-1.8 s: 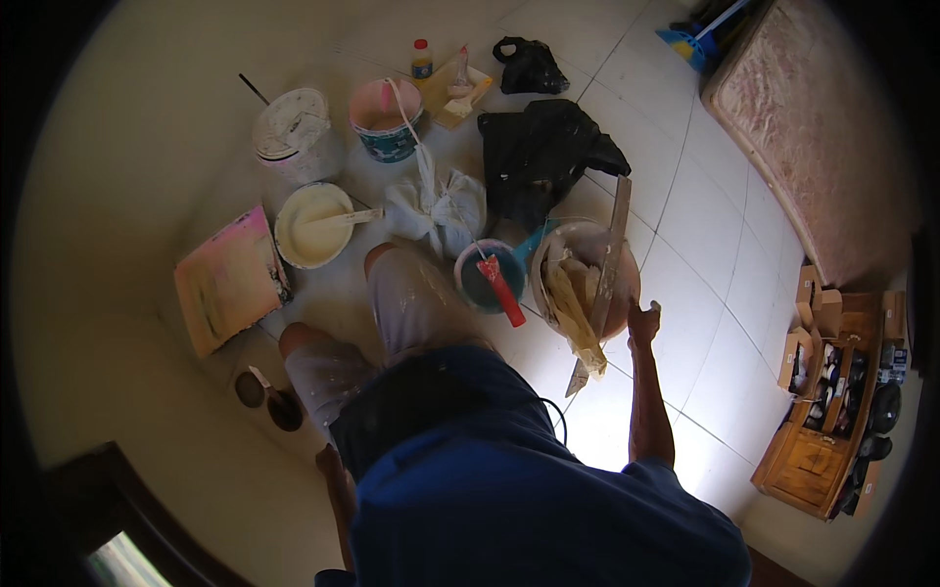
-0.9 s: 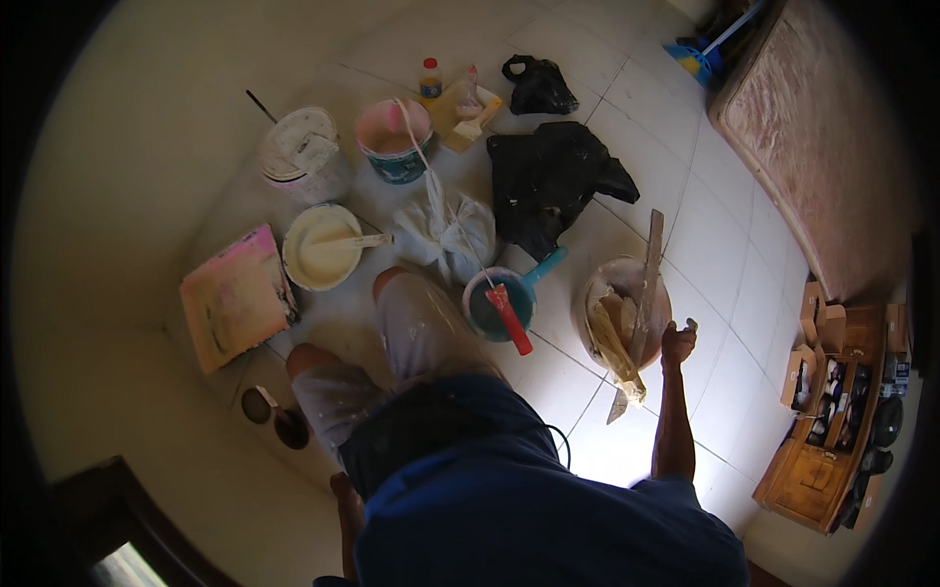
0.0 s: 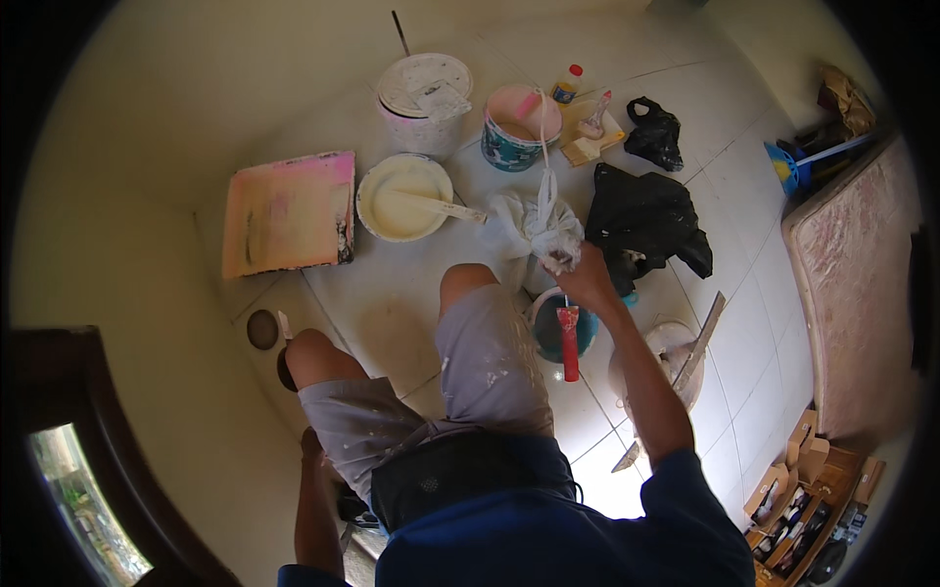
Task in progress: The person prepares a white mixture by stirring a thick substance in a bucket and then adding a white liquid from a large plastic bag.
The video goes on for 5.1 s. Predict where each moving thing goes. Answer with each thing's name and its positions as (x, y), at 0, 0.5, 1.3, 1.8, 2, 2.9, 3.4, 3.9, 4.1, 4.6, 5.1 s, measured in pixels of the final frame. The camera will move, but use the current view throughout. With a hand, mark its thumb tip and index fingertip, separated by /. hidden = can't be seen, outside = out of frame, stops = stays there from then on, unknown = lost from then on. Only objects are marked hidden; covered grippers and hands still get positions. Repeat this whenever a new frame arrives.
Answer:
small crumpled white rag: (560, 255) (449, 172) (724, 519) outside outside (827, 479) (860, 320) (848, 205) (844, 162) (816, 91) (790, 45)
left hand: (330, 427)/(326, 435) (271, 395)/(268, 406) outside outside outside (746, 504)/(742, 507) (829, 208)/(812, 200) (833, 169)/(833, 170) (825, 149)/(825, 153) (769, 5)/(759, 0) (769, 16)/(765, 17)
right hand: (548, 260)/(552, 248) (463, 187)/(464, 176) (707, 527)/(708, 521) outside outside (827, 477)/(825, 476) (860, 386)/(858, 388) (846, 201)/(843, 205) (839, 160)/(838, 160) (831, 125)/(832, 128) (780, 46)/(782, 48)

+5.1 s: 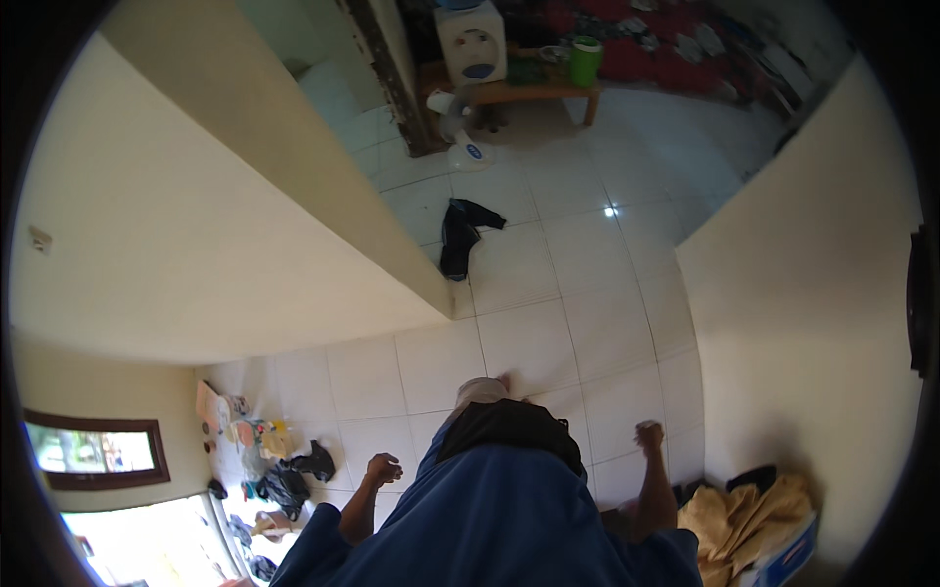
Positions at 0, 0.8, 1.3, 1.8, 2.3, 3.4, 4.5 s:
small crumpled white rag: (645, 427) (589, 291) (548, 214) hidden hidden hidden (505, 229)
left hand: (375, 482)/(372, 479) (441, 429)/(434, 430) (508, 394)/(507, 397) (528, 370)/(527, 377) (537, 394)/(531, 398) (561, 390)/(561, 396) (556, 385)/(554, 394)
right hand: (604, 433)/(606, 436) (588, 316)/(592, 320) (543, 219)/(547, 218) (543, 230)/(547, 229) (530, 232)/(534, 232) (494, 235)/(497, 234) (503, 232)/(503, 231)

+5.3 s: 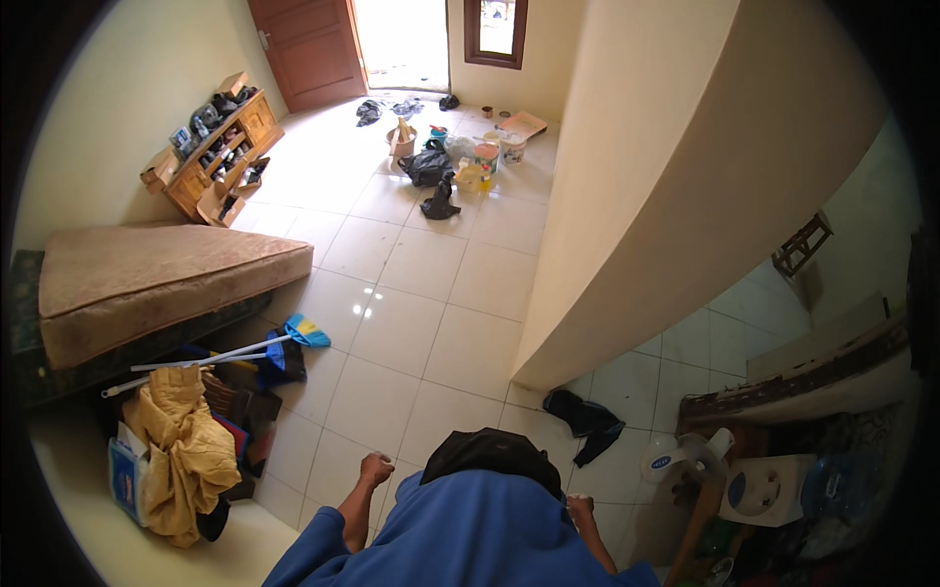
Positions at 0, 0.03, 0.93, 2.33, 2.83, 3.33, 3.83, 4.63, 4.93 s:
small crumpled white rag: (576, 499) (576, 500) (574, 496) (587, 476) (650, 414) (712, 332) (733, 279) (735, 268) (746, 266)
left hand: (391, 468)/(385, 460) (393, 469)/(387, 460) (390, 470)/(385, 460) (398, 465)/(391, 467) (396, 474)/(394, 473) (395, 476)/(391, 477) (389, 477)/(385, 477) (386, 488)/(375, 477) (391, 486)/(382, 479)
right hand: (567, 498)/(569, 497) (568, 499)/(569, 498) (566, 496)/(567, 497) (581, 479)/(585, 476) (630, 430)/(631, 434) (693, 341)/(717, 322) (716, 286)/(739, 272) (719, 278)/(745, 256) (728, 275)/(754, 252)

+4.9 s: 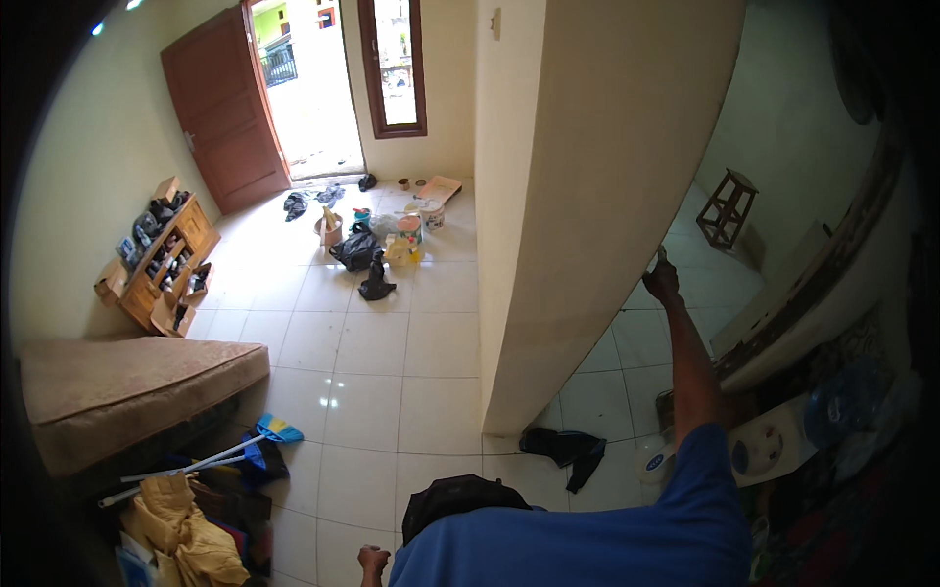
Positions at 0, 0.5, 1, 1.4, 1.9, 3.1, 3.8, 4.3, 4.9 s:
small crumpled white rag: (656, 258) (658, 248) (656, 250) (658, 249) (664, 254) hidden (569, 515) (619, 462) (590, 479)
left hand: (388, 554)/(378, 550) (385, 552)/(376, 552) (387, 554)/(381, 557) (386, 550)/(383, 557) (389, 551)/(385, 560) (396, 561)/(392, 566) (392, 531)/(388, 531) (380, 544)/(377, 543) (393, 554)/(390, 555)
right hand: (641, 273)/(660, 243) (643, 263)/(663, 233) (640, 264)/(659, 234) (645, 267)/(665, 237) (648, 273)/(669, 244) (571, 538)/(587, 529) (562, 517)/(568, 511) (608, 470)/(624, 458) (574, 532)/(583, 524)

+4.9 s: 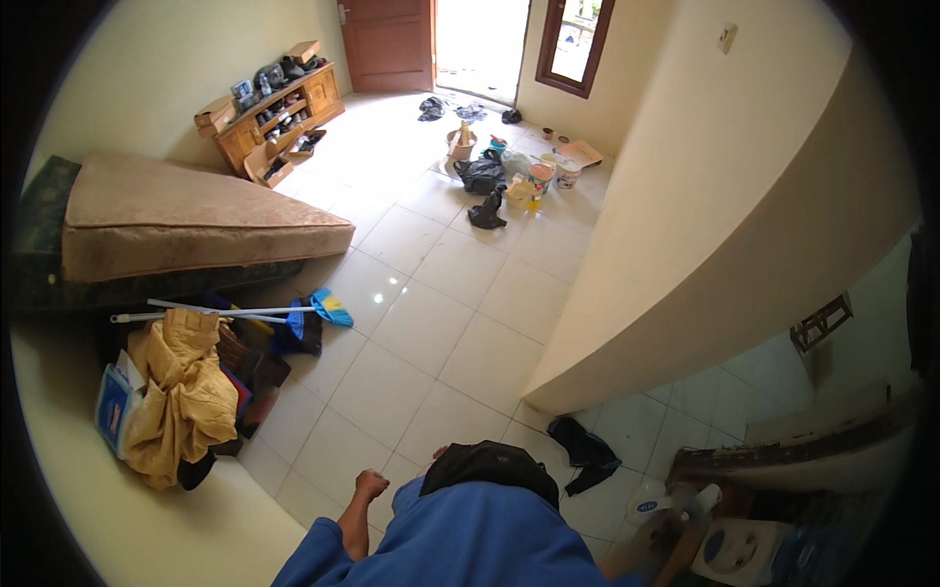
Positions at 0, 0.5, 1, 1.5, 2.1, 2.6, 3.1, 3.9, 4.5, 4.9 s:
small crumpled white rag: (599, 495) (572, 496) hidden hidden hidden hidden (563, 513) (550, 503) (527, 461) (516, 336)
left hand: (388, 481)/(384, 480) (392, 464)/(390, 460) (424, 432)/(419, 424) (388, 492)/(382, 496) (391, 468)/(389, 461) (399, 463)/(390, 460) (381, 463)/(382, 456) (376, 446)/(375, 440) (356, 418)/(353, 413) (336, 359)/(332, 357)
right hand: (555, 535)/(566, 532) (563, 496)/(571, 492) (556, 501)/(560, 495) (557, 509)/(560, 506) (557, 507)/(561, 504) (555, 511)/(560, 506) (552, 513)/(559, 509) (540, 504)/(547, 500) (516, 461)/(524, 462) (506, 337)/(517, 335)

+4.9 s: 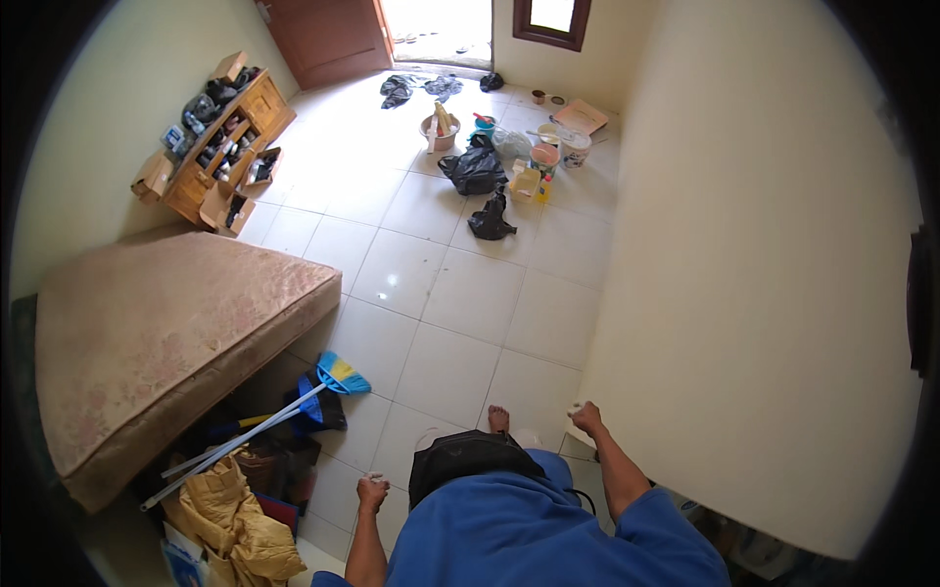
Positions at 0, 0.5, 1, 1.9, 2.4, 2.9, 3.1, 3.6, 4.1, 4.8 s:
small crumpled white rag: (577, 411) (558, 379) (488, 274) (421, 197) (418, 156) (472, 83) (423, 110) (372, 104) (412, 87) (419, 85)
left hand: (388, 484)/(382, 479) (362, 421)/(357, 426) (312, 281)/(312, 285) (282, 177)/(281, 181) (293, 134)/(293, 137) (312, 108)/(312, 111) (325, 94)/(324, 97) (375, 41)/(375, 44) (424, 24)/(424, 27) (465, 27)/(465, 29)
right hand: (567, 415)/(578, 407) (540, 380)/(545, 384) (478, 268)/(480, 275) (411, 197)/(411, 201) (409, 154)/(417, 157) (463, 84)/(473, 87) (415, 108)/(421, 113) (369, 99)/(371, 105) (410, 84)/(413, 89) (422, 83)/(422, 87)

